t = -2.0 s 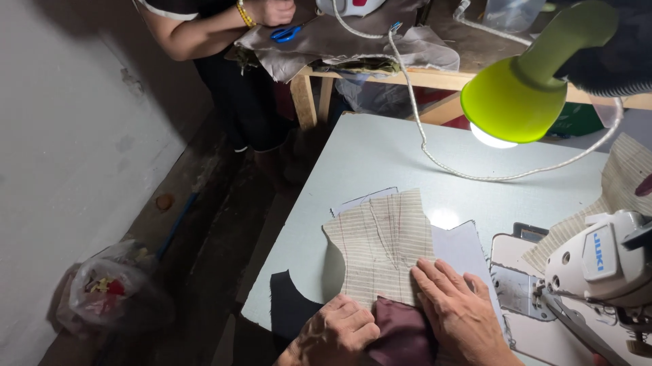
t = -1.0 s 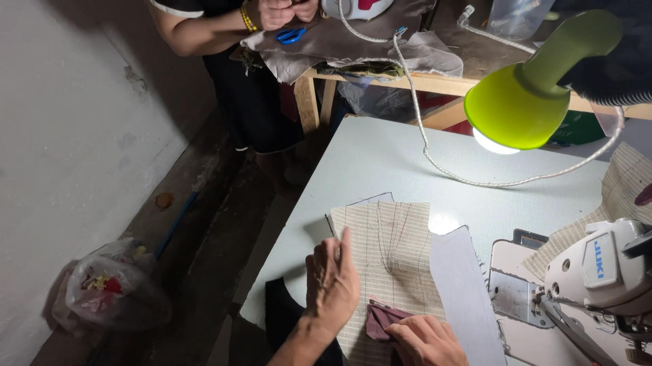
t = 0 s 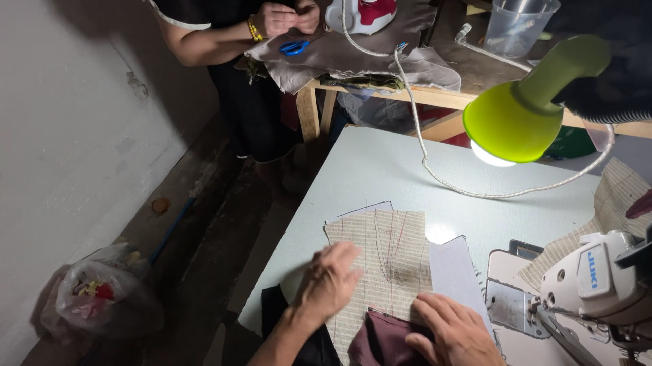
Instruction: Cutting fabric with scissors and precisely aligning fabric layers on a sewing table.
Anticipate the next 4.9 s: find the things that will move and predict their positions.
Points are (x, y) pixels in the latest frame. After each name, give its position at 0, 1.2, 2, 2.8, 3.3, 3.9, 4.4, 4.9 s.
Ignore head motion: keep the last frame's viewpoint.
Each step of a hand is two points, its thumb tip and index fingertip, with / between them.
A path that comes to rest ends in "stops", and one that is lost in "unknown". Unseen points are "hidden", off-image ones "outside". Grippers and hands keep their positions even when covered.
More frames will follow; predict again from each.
beige striped fabric panel with maroon pocket: (387, 283) (375, 282) stops
left hand: (360, 270)/(358, 249) (318, 244)/(310, 238) (357, 311)/(389, 272) (359, 312)/(387, 268) (356, 303)/(387, 270) (358, 307)/(387, 268) (371, 323)/(385, 269) (419, 329)/(406, 326)
right hand: (407, 338)/(414, 302) (401, 259)/(429, 277) (401, 341)/(395, 324) (373, 303)/(378, 311) (379, 312)/(370, 298) (362, 361)/(358, 350) outside/(412, 325) (456, 336)/(449, 325)

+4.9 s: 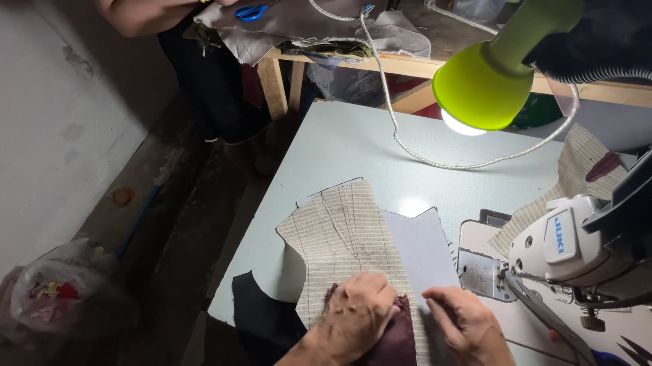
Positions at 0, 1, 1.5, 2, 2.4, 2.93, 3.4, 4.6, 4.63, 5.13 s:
beige striped fabric panel with maroon pocket: (351, 260) (351, 261) (351, 260) (350, 260) (347, 261) (343, 256) (337, 241) (332, 219) (331, 220) (329, 224)
pale lavender fabric piece: (426, 260) (426, 260) (426, 260) (426, 260) (426, 260) (426, 260) (409, 236) (406, 227) (407, 229) (405, 221)
left hand: (396, 305)/(383, 303) (378, 312)/(370, 297) (327, 281)/(305, 290) (328, 282)/(289, 258) (372, 319)/(360, 264) (387, 253)/(375, 222) (368, 225)/(359, 193) (374, 231)/(351, 173) stops
right hand: (432, 307)/(425, 297) (412, 292)/(414, 291) (397, 282)/(408, 288) (393, 288)/(411, 260) (373, 319)/(371, 275) (371, 300)/(373, 280) (353, 303)/(361, 255) (380, 313)/(372, 285) (381, 312)/(373, 285) (355, 289)/(369, 240)

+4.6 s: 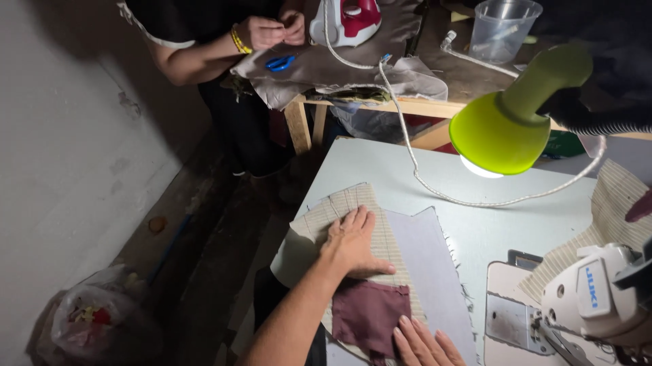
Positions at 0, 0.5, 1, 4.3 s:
left hand: (397, 271)/(372, 211) (396, 270)/(371, 213) (284, 207)/(276, 226) (385, 235)/(356, 196)
right hand: (403, 358)/(395, 328) (376, 330)/(390, 279) (393, 312)/(382, 284) unknown

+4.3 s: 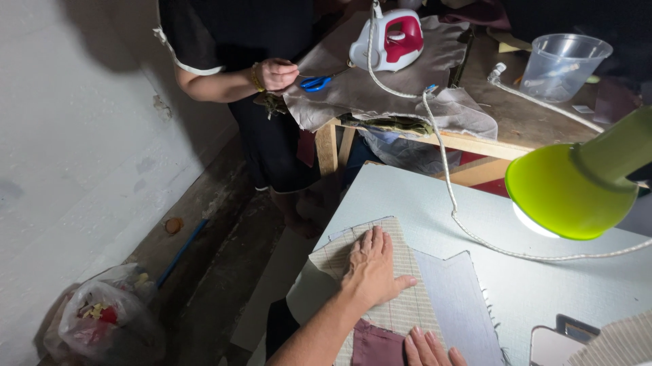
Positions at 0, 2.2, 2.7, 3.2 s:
left hand: (417, 280)/(386, 231) (394, 237)/(373, 222) (393, 236)/(372, 228) (396, 342)/(401, 337)

